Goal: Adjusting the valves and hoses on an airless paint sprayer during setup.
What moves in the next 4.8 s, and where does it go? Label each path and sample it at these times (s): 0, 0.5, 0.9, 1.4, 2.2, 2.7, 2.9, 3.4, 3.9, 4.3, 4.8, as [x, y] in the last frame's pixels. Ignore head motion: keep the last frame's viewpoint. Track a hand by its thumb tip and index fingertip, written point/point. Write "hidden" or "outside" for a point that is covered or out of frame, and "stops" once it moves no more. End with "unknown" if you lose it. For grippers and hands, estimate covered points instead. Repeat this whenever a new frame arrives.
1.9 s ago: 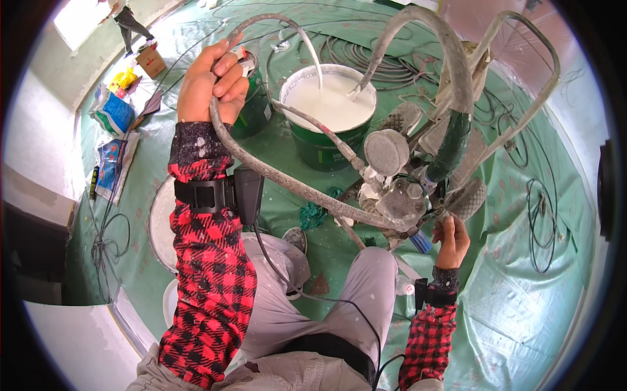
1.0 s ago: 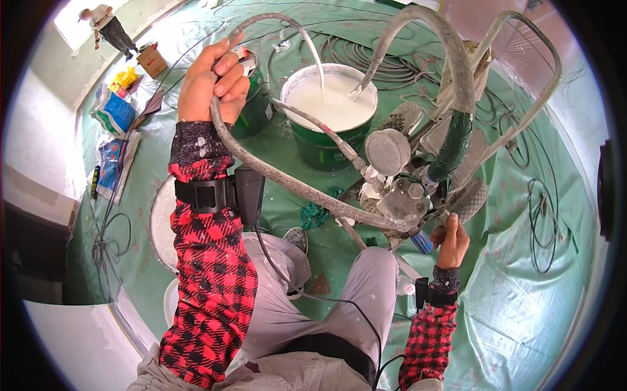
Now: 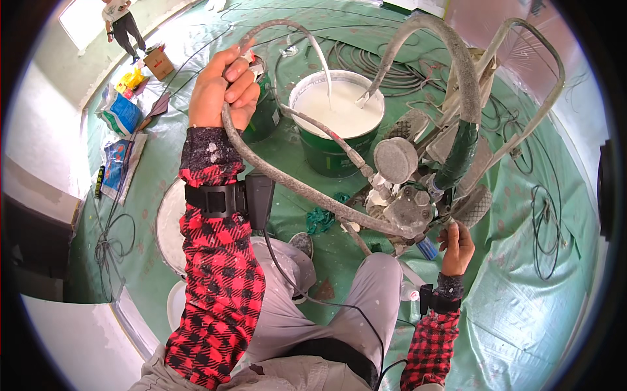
right hand: [456, 224]/[449, 222] [460, 223]/[446, 229] [455, 225]/[450, 221] [459, 222]/[446, 228] [452, 227]/[452, 220] [451, 227]/[454, 220] [455, 225]/[450, 222] [461, 223]/[445, 233] [461, 223]/[447, 229] [462, 221]/[445, 237] [455, 225]/[449, 226]

